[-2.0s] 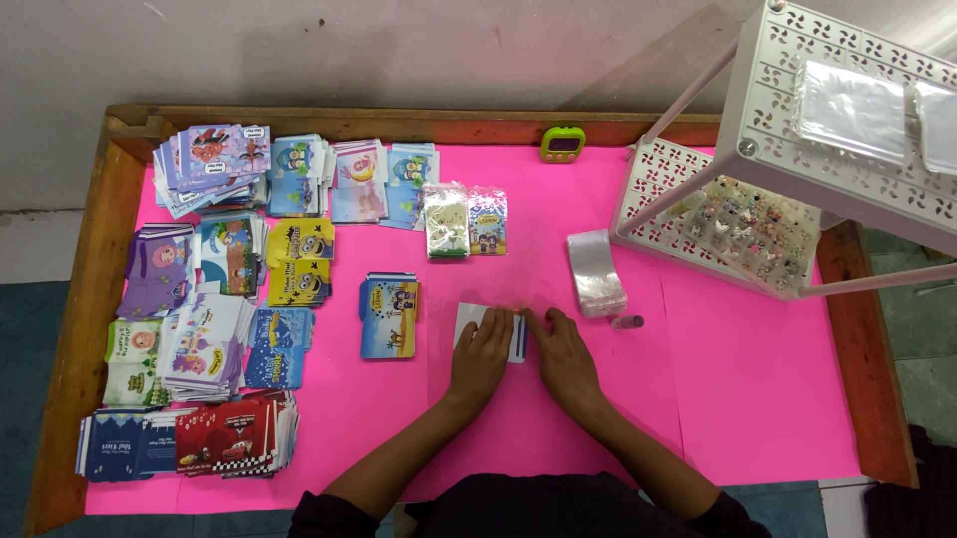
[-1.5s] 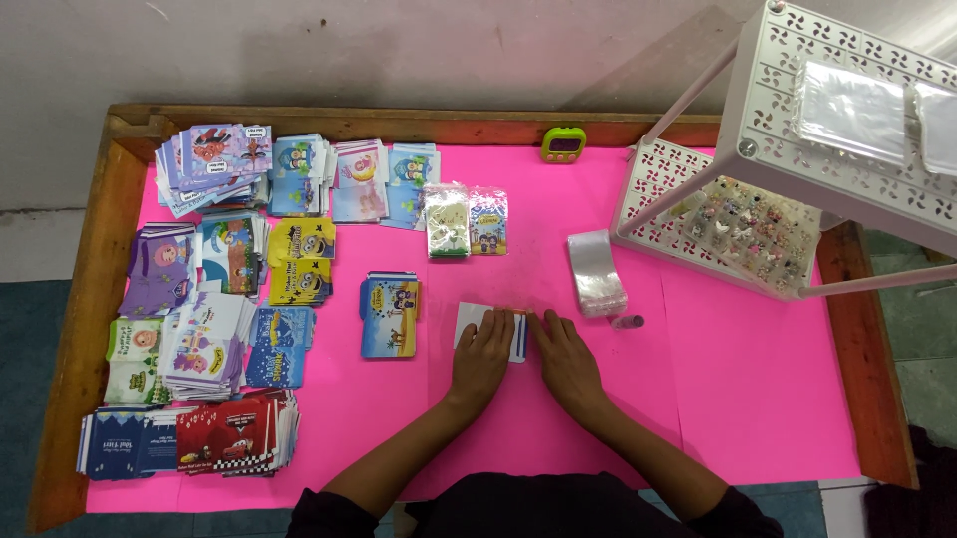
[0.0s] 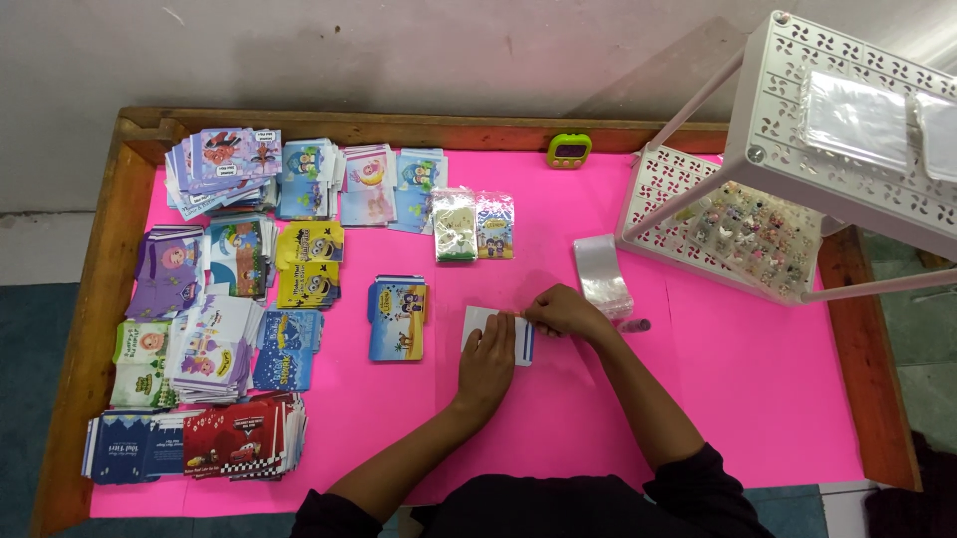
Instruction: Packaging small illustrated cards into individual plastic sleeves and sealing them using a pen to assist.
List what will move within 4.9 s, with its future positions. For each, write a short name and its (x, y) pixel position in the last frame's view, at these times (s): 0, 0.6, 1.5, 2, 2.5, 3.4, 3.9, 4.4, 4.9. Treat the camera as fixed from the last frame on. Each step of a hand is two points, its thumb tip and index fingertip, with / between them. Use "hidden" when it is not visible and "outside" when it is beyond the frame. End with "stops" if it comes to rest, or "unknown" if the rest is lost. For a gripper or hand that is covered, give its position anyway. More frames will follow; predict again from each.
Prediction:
blue illustrated card envelope: (498, 336) (498, 335) (499, 335) (501, 338) (560, 278) (540, 283) (543, 283) (542, 290) (531, 294)
left hand: (505, 339)/(511, 319) (506, 339)/(510, 320) (503, 343)/(512, 319) (517, 338)/(517, 323) (531, 320)/(495, 295) (510, 310)/(509, 310) (514, 310)/(513, 311) (520, 314)/(519, 303) (524, 317)/(520, 296)
right hand: (526, 315)/(535, 326) (526, 312)/(537, 323) (542, 314)/(550, 324) (529, 325)/(533, 316) (539, 308)/(542, 306) (538, 299)/(526, 321) (538, 300)/(529, 327) (576, 307)/(547, 312) (538, 309)/(543, 278)

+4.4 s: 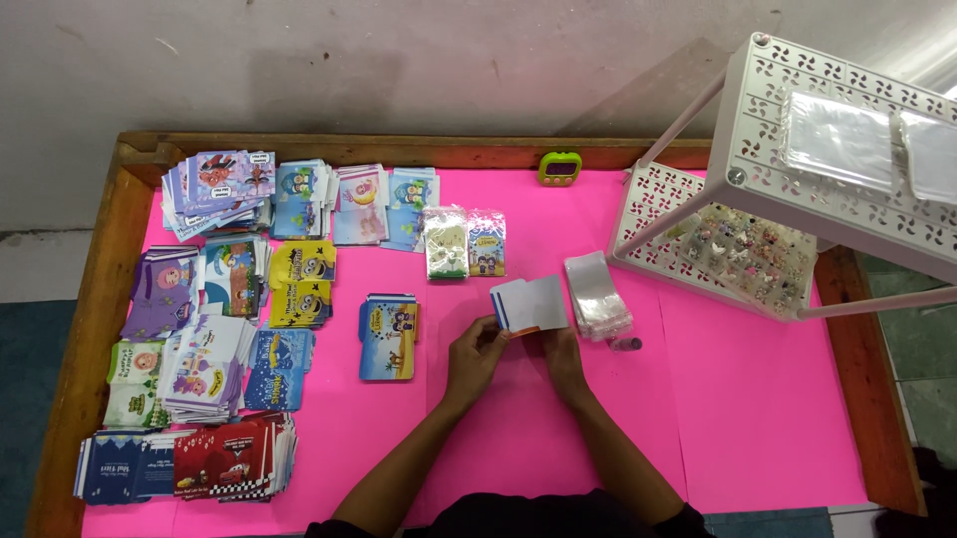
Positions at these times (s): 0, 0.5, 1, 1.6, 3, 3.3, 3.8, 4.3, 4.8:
blue illustrated card envelope: (529, 305) (517, 310) (523, 311) (522, 310) (507, 305) (508, 307) (512, 317) stops
left hand: (506, 329)/(505, 319) (511, 333)/(507, 312) (517, 333)/(510, 314) (506, 328)/(503, 318) (489, 318)/(489, 311) (490, 318)/(489, 314) (492, 325)/(492, 320) stops
right hand: (565, 322)/(536, 326) (524, 324)/(529, 293) (516, 329)/(540, 289) (520, 322)/(534, 295) (514, 327)/(533, 293) (512, 330)/(532, 295) (516, 329)/(531, 299) (516, 329)/(530, 303) (521, 326)/(535, 306)

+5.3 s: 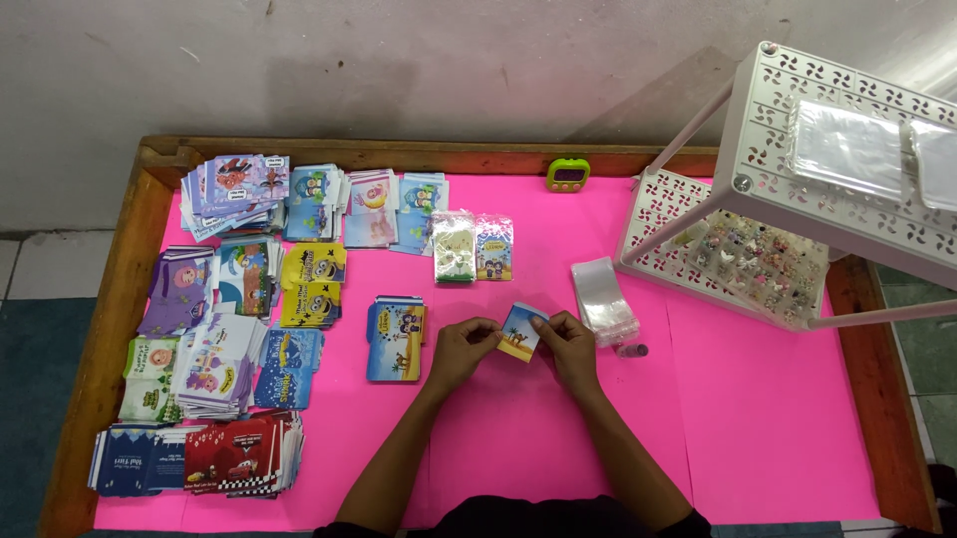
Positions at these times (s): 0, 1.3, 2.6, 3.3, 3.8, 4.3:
blue illustrated card envelope: (522, 332) (522, 333) (485, 333) (512, 348) (516, 368) (484, 336)
left hand: (498, 335)/(502, 330) (513, 339)/(506, 318) (469, 312)/(474, 314) (503, 327)/(503, 315) (512, 333)/(511, 337) (470, 309)/(472, 315)
right hand: (528, 323)/(536, 332) (535, 322)/(529, 321) (525, 340)/(521, 339) (525, 333)/(515, 338) (519, 343)/(517, 350) (527, 344)/(527, 352)

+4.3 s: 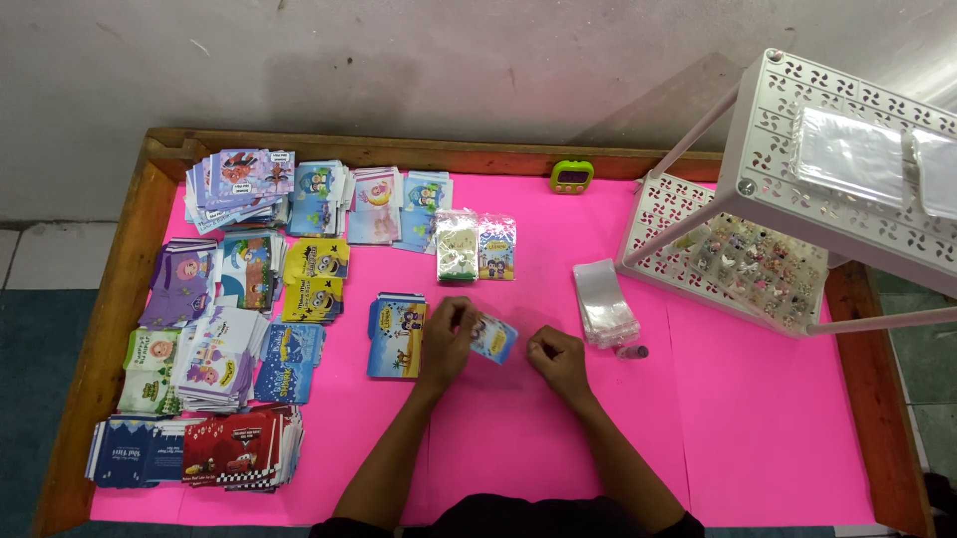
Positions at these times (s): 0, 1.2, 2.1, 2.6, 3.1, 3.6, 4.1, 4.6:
blue illustrated card envelope: (487, 335) (521, 316) (529, 318) (502, 303) (514, 348) (514, 355) (503, 348) (512, 358)
left hand: (473, 308)/(475, 314) (505, 323)/(502, 320) (514, 332)/(508, 318) (492, 321)/(486, 312) (504, 334)/(505, 331) (506, 324)/(506, 328) (487, 314)/(488, 319) (518, 330)/(510, 316)
right hand: (530, 344)/(529, 352) (522, 335)/(539, 304) (528, 336)/(547, 306) (550, 320)/(564, 303) (524, 333)/(520, 329) (520, 341)/(519, 344) (524, 343)/(525, 348) (515, 344)/(514, 333)

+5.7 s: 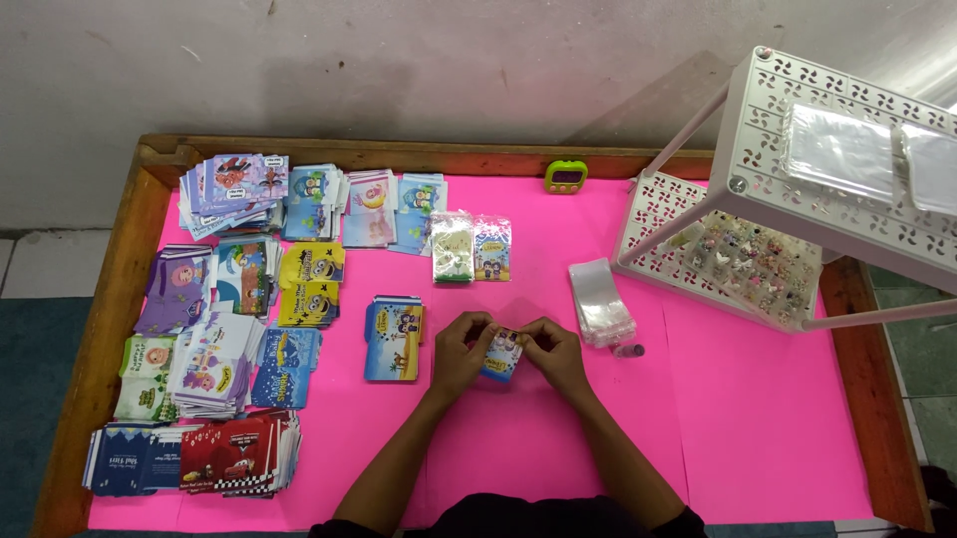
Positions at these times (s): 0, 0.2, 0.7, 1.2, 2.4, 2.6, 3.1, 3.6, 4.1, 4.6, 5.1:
blue illustrated card envelope: (501, 354) (500, 345) (513, 364) (498, 345) (523, 320) (525, 321) (505, 324) (512, 332) stops
clear plastic sleeve: hidden hidden hidden hidden hidden hidden hidden (598, 297) (598, 300) (590, 300) (530, 316)
left hand: (495, 325)/(494, 324) (487, 319)/(489, 319) (511, 334)/(507, 329) (482, 314)/(483, 317) (504, 333)/(506, 325) (504, 334)/(505, 324) (488, 330)/(487, 314) (495, 338)/(487, 314) (501, 339)/(500, 332) (501, 338)/(503, 334) (509, 341)/(498, 314)
right hand: (523, 339)/(517, 333) (518, 334)/(513, 326) (514, 339)/(510, 338) (524, 339)/(522, 341) (518, 343)/(541, 303) (522, 339)/(541, 307) (549, 327)/(554, 314) (561, 323)/(586, 306) (546, 328)/(586, 309) (541, 325)/(585, 306) (502, 348)/(535, 307)

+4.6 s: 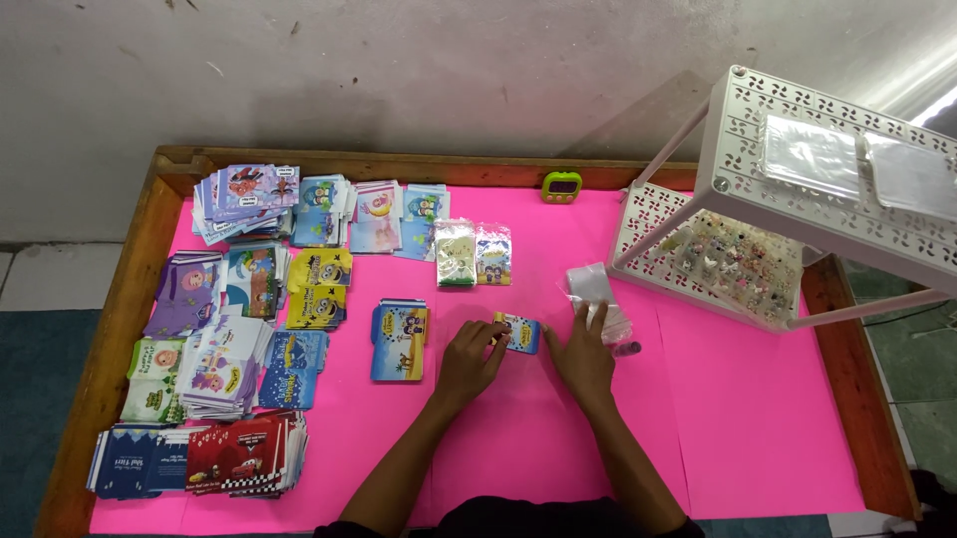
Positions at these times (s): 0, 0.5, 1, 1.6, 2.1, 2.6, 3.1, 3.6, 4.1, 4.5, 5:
clear plastic sleeve: (589, 302) (534, 314) (500, 322) (488, 315) (483, 318) (485, 308) (484, 313) (503, 318) (514, 318) stops
left hand: (507, 337)/(508, 332) (514, 339)/(503, 314) (481, 316)/(482, 307) (483, 312)/(475, 304) (482, 312)/(476, 309) (498, 322)/(490, 312) (494, 318)/(483, 306) (510, 327)/(495, 310) (492, 316)/(490, 312) stops
right hand: (543, 326)/(584, 309) (508, 345)/(538, 307) (521, 330)/(529, 310) (533, 328)/(540, 321) (531, 328)/(536, 324) (528, 328)/(535, 321) (525, 336)/(523, 329) (521, 336)/(519, 324) (528, 331)/(527, 325) stops

